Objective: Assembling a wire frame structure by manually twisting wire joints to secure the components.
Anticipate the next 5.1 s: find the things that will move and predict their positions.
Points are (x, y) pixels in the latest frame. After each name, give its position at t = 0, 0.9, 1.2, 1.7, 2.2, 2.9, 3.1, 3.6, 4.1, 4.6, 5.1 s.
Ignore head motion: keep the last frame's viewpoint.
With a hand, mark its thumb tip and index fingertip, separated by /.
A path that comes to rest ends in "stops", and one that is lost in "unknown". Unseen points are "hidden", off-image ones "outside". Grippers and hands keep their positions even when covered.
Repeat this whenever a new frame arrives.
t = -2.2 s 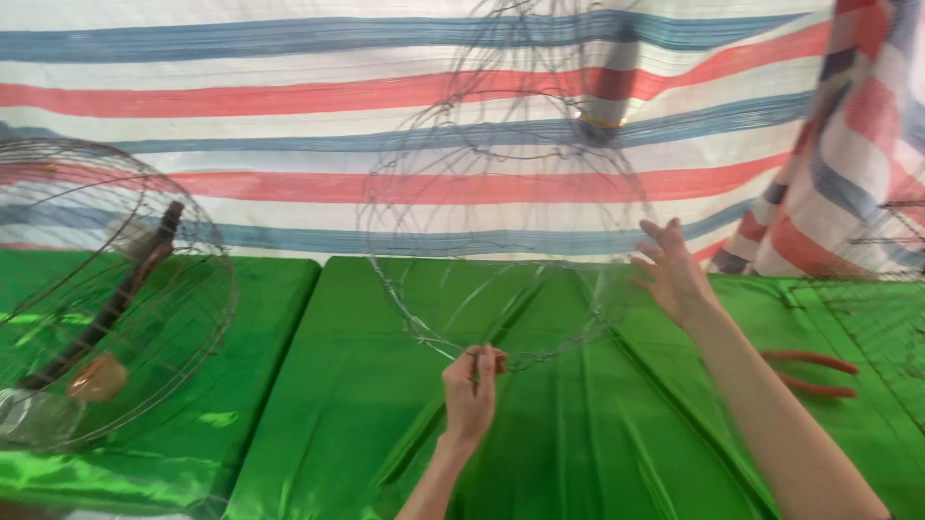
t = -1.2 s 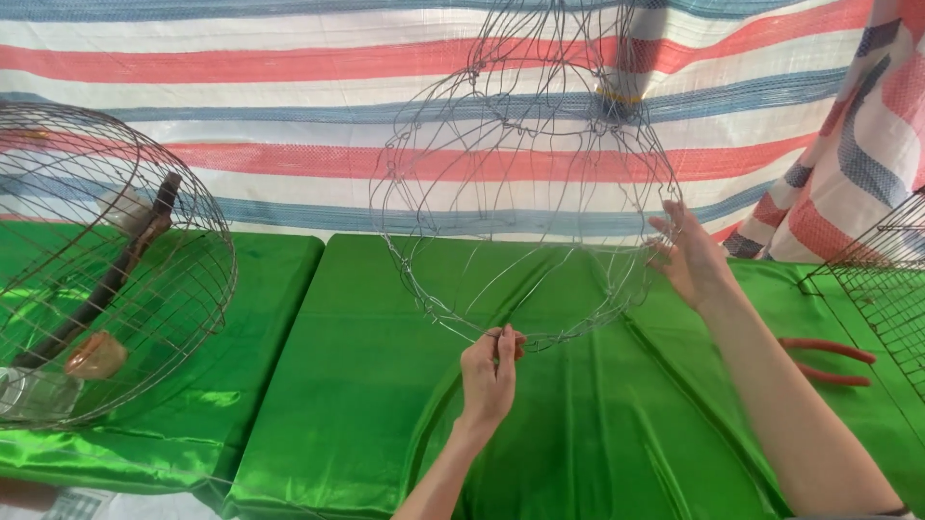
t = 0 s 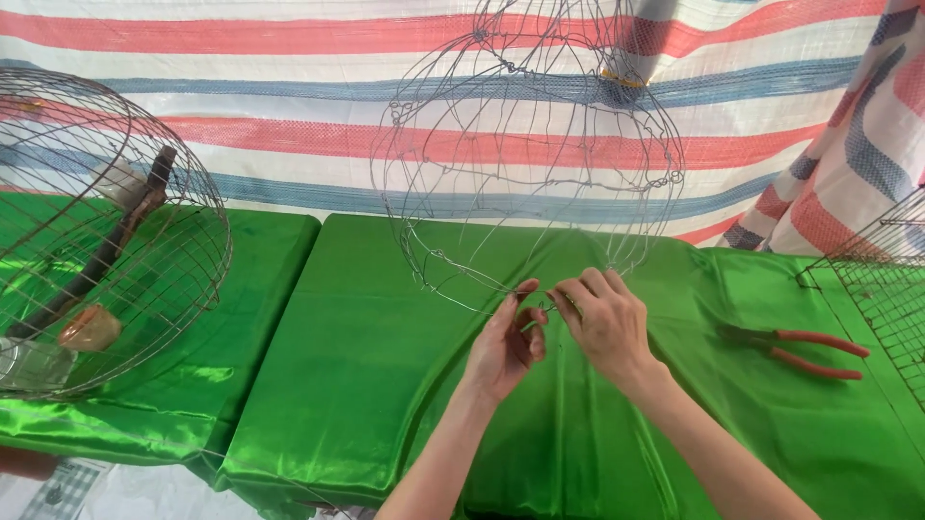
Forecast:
left hand: (514, 300)/(531, 283) (517, 295)/(530, 290) (517, 291)/(526, 288) (520, 293)/(523, 287) (526, 291)/(528, 287) (506, 279)/(533, 282) stops
right hand: (556, 291)/(563, 295) (580, 299)/(567, 282) (618, 268)/(598, 249) (591, 269)/(580, 243) (529, 271)/(536, 254) (528, 274)/(531, 241) (545, 269)/(547, 241) (534, 254)/(563, 204) (539, 259)/(562, 203) (547, 263)/(566, 206) (552, 274)/(553, 221)

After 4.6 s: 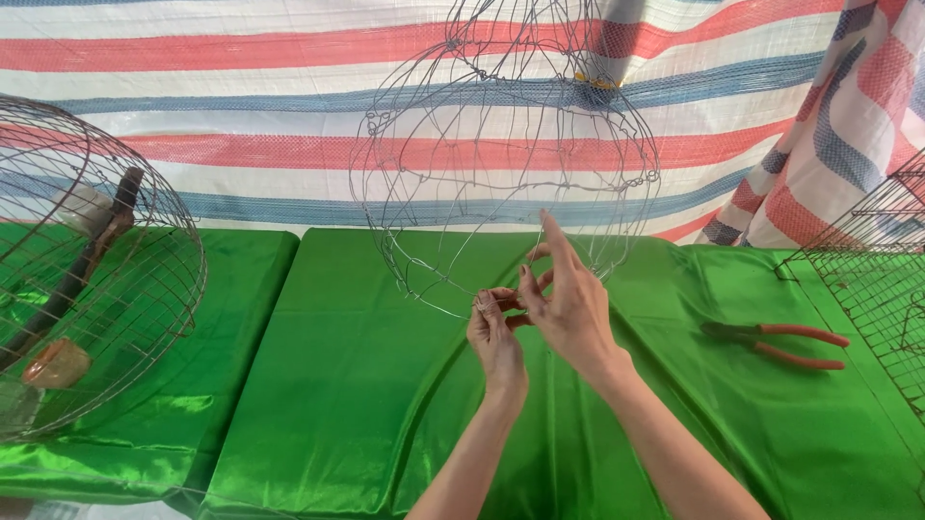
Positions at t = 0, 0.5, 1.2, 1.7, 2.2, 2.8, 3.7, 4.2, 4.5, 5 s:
left hand: (486, 292)/(514, 294) (488, 293)/(518, 290) (484, 295)/(509, 288) (482, 292)/(505, 290) (479, 290)/(504, 289) (477, 325)/(482, 326) (498, 316)/(509, 321) (481, 268)/(488, 253) (482, 286)/(495, 274) (482, 307)/(491, 296)
right hand: (530, 272)/(546, 213) (536, 282)/(535, 229) (511, 282)/(524, 311) (510, 288)/(518, 306) (511, 289)/(517, 299) (515, 264)/(516, 273) (517, 258)/(514, 264) (518, 262)/(513, 268) stops

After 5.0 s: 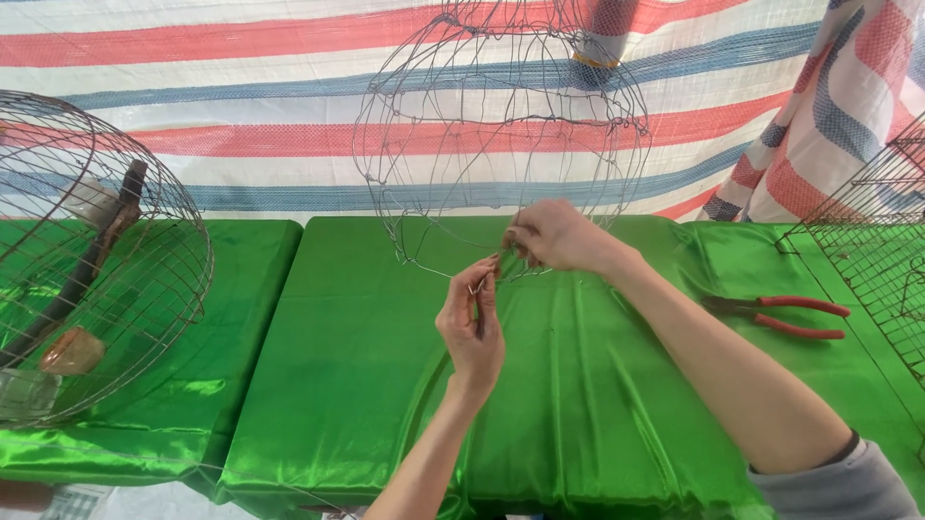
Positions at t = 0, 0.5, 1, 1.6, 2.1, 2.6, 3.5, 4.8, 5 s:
left hand: (484, 281)/(492, 270) (480, 262)/(489, 249) (503, 200)/(512, 203) (515, 203)/(513, 213) (512, 191)/(515, 204) (510, 192)/(514, 203) (489, 238)/(506, 228) (479, 292)/(488, 279) (484, 288)/(488, 277)
right hand: (513, 238)/(511, 249) (512, 243)/(513, 257) (499, 262)/(508, 268) (502, 267)/(504, 267) (496, 281)/(510, 275) (492, 280)/(509, 283) (513, 272)/(514, 278) (510, 262)/(517, 267) (513, 258)/(520, 259)

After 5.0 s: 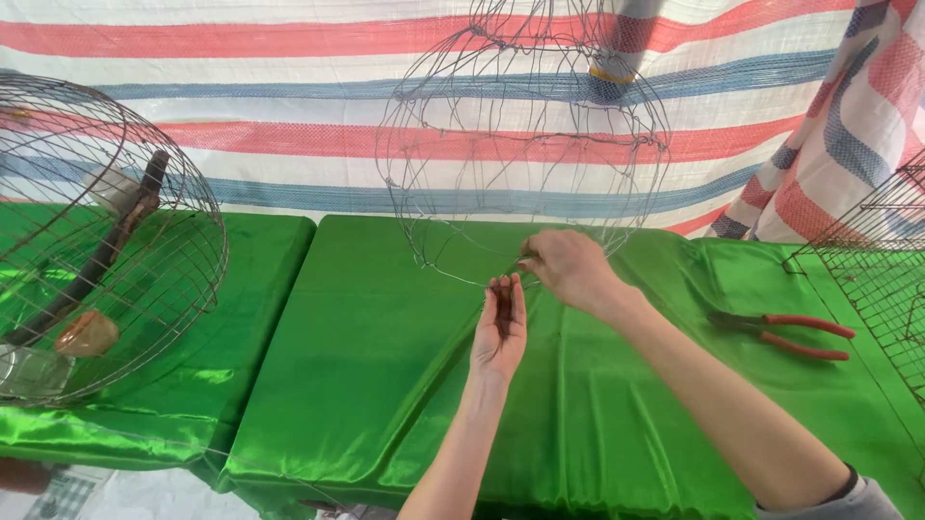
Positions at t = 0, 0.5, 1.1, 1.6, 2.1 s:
right hand: (522, 263)/(528, 264) (600, 270)/(584, 255) (532, 297)/(535, 281) (532, 306)/(531, 277) (543, 301)/(550, 268)

